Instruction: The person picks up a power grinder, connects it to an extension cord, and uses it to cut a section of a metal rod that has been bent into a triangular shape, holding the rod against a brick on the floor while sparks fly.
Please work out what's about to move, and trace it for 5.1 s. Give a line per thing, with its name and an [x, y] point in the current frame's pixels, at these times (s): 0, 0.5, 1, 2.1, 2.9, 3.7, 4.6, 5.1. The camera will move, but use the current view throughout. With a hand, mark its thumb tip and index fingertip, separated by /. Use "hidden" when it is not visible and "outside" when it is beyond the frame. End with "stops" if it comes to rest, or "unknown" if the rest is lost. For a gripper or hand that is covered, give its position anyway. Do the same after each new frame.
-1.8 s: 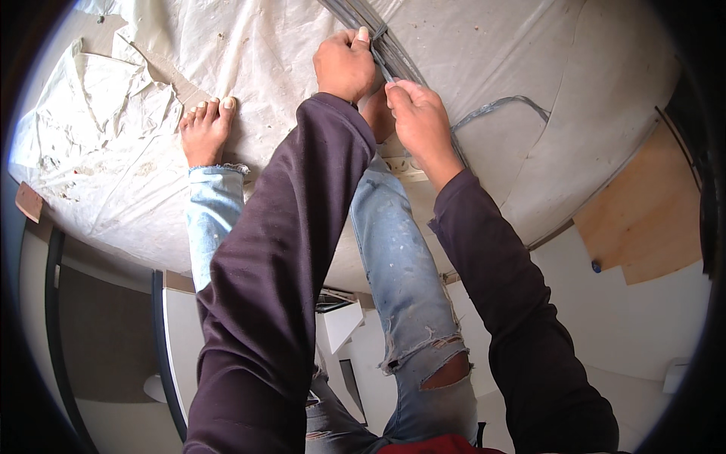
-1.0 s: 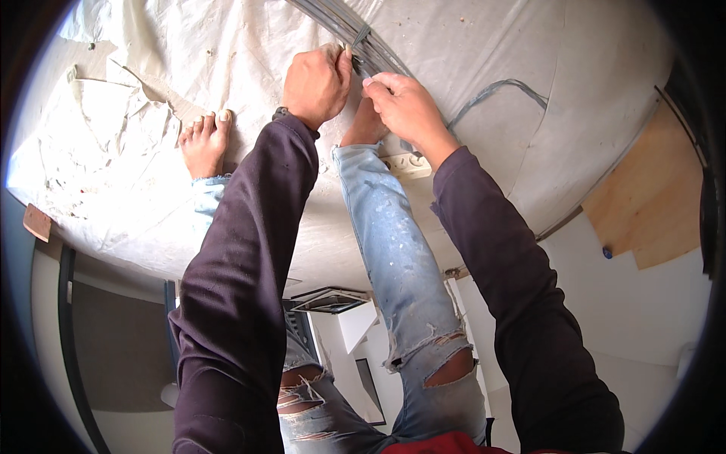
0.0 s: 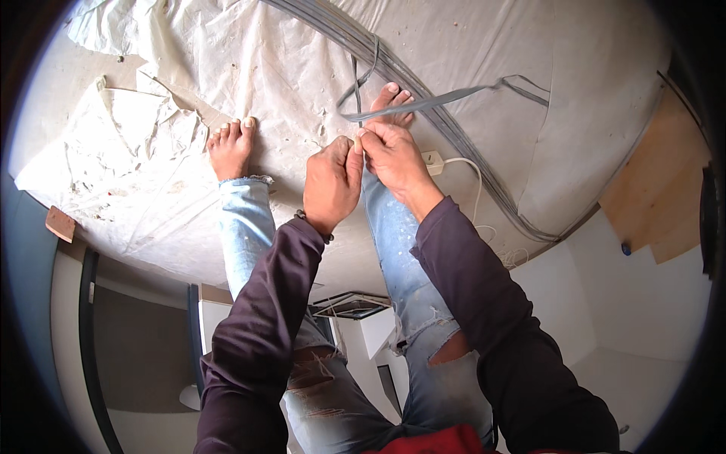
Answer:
gray binding strap: [442, 99] [437, 72] [533, 66] outside stops
left hand: [360, 144]/[352, 157] [376, 96]/[366, 113] [312, 238]/[294, 215] [128, 369]/[121, 345] [478, 334]/[470, 321] [521, 283]/[518, 278] [503, 283]/[501, 280] [498, 286]/[497, 283]
right hand: [358, 130]/[357, 146] [389, 101]/[382, 109] [650, 80]/[623, 91] [344, 371]/[342, 356] [339, 343]/[335, 333] [400, 319]/[398, 312] [451, 313]/[447, 311] [461, 305]/[455, 303]

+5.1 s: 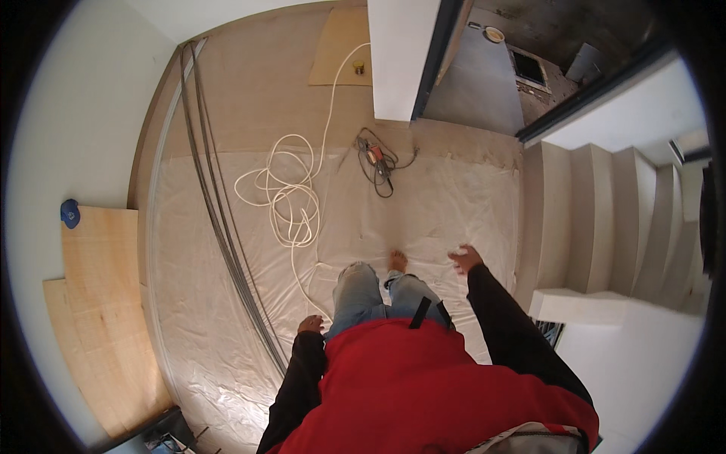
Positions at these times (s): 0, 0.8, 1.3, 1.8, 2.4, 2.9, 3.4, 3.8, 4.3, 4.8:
corded angle grinder: [375, 158] [379, 154] [385, 156] [430, 141] [456, 121] [437, 132] [379, 255] [348, 353] [339, 430] outside
metal rod bent into a triangle: [354, 145] [354, 145] [354, 145] [379, 146] [293, 180] [326, 394] outside outside outside outside
left hand: [321, 314]/[323, 313] [372, 205]/[374, 210] [356, 155]/[351, 155] [369, 157]/[369, 157] [317, 212]/[313, 211] [373, 395]/[360, 393] outside outside outside outside
right hand: [451, 257]/[462, 249] [377, 162]/[393, 148] [386, 162]/[389, 156] [439, 147]/[434, 153] [469, 120]/[463, 133] [451, 131]/[452, 138] [397, 242]/[395, 242] [355, 348]/[359, 344] [340, 429]/[346, 423] outside

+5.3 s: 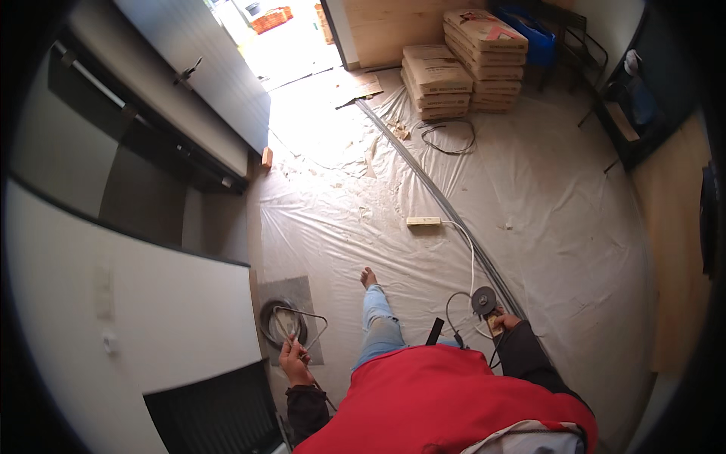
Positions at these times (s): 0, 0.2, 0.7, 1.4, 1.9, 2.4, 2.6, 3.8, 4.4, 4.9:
corded angle grinder: [489, 312] [482, 295] [425, 260] [389, 208] [385, 222] [390, 231] [396, 232] [397, 189] hidden hidden
metal rod bent into a triangle: [299, 327] [293, 274] [283, 153] [327, 97] [372, 139] [383, 155] [387, 157] [392, 127] [393, 117] [393, 118]
left hand: [295, 341]/[293, 334] [287, 282]/[288, 279] [275, 158]/[278, 158] [332, 103]/[333, 103] [382, 153]/[381, 151] [392, 168]/[390, 166] [376, 159]/[382, 146] [384, 127]/[393, 128] [387, 117]/[400, 119] [389, 116]/[400, 121]
right hand: [493, 327]/[490, 327] [483, 310]/[479, 311] [424, 268]/[421, 272] [382, 207]/[387, 209] [380, 219]/[385, 217] [387, 226]/[390, 225] [392, 225]/[398, 227] [404, 183]/[422, 183] [375, 144]/[391, 115] [376, 144]/[391, 117]

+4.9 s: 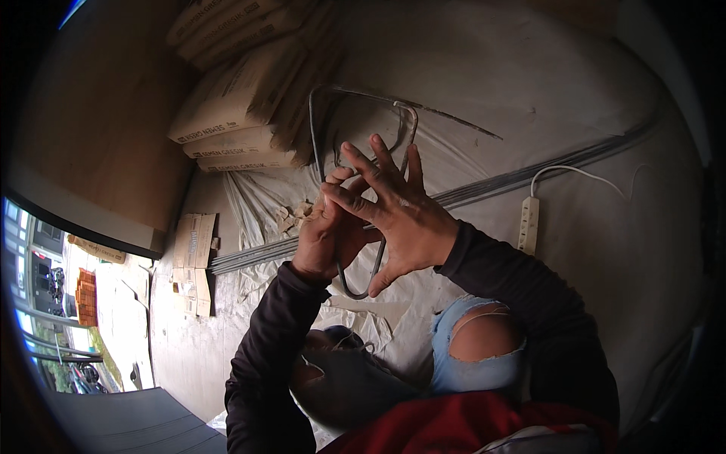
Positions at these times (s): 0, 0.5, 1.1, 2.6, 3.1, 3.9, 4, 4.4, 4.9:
metal rod bent into a triangle: [361, 170] [361, 170] [360, 175] [364, 156] [373, 161] [407, 181] stops
left hand: [324, 193]/[355, 166] [315, 189]/[356, 159] [318, 191]/[356, 166] [302, 199]/[354, 181] [345, 201]/[363, 168] [406, 216]/[378, 157] [405, 214]/[379, 156] [402, 216]/[380, 163] [406, 215]/[375, 158]

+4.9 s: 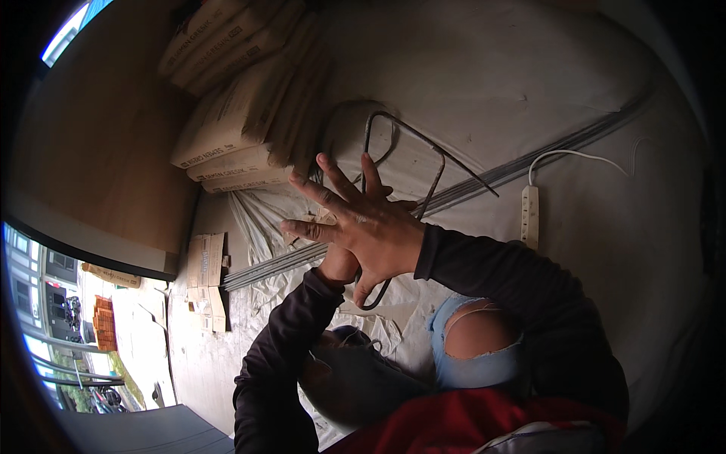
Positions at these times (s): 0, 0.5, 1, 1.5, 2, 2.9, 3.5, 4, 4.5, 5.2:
metal rod bent into a triangle: [399, 185] [402, 185] [398, 187] [368, 250] [387, 275] [386, 282] [379, 283] [383, 281] [386, 277] [394, 268]
left hand: [398, 217]/[362, 167] [397, 222]/[364, 167] [369, 216]/[376, 186] [332, 262]/[355, 256] [359, 294]/[356, 289] [294, 382]/[306, 393] [323, 382]/[318, 387] [327, 429]/[323, 435] [301, 337]/[299, 341] [311, 327]/[305, 320]
right hand: [372, 301]/[291, 243] [371, 300]/[296, 240] [362, 259]/[322, 187] [426, 232]/[428, 242] [431, 267]/[435, 276] [437, 276]/[438, 269] [431, 277]/[434, 271] [433, 277]/[436, 271] [441, 270]/[442, 266] [479, 295]/[475, 299]

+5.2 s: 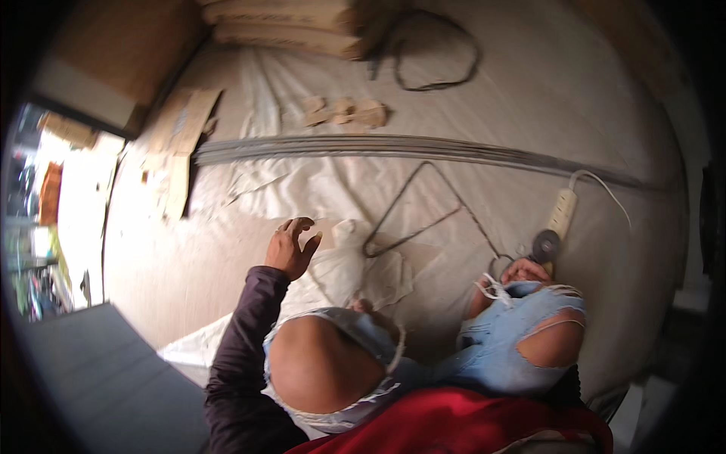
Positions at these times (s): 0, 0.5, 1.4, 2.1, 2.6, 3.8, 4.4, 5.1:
corded angle grinder: [544, 250] [544, 250] [544, 250] [532, 267] [555, 261] [556, 201] [500, 99] [401, 100]
red clay brick: hidden [223, 397] [303, 253] [561, 200] [595, 202] stops
left hand: [319, 240]/[311, 228] [237, 395]/[230, 416] [300, 272]/[284, 263] [511, 206]/[497, 195] [523, 205]/[516, 197] [551, 169]/[560, 176] [529, 72]/[532, 66] [434, 42]/[446, 38]
right hand: [524, 275]/[514, 276] [434, 161]/[433, 160] [478, 229]/[476, 224] [535, 286]/[551, 269] [550, 277]/[556, 259] [597, 250]/[596, 245] [595, 296]/[593, 297] [556, 230]/[567, 234]

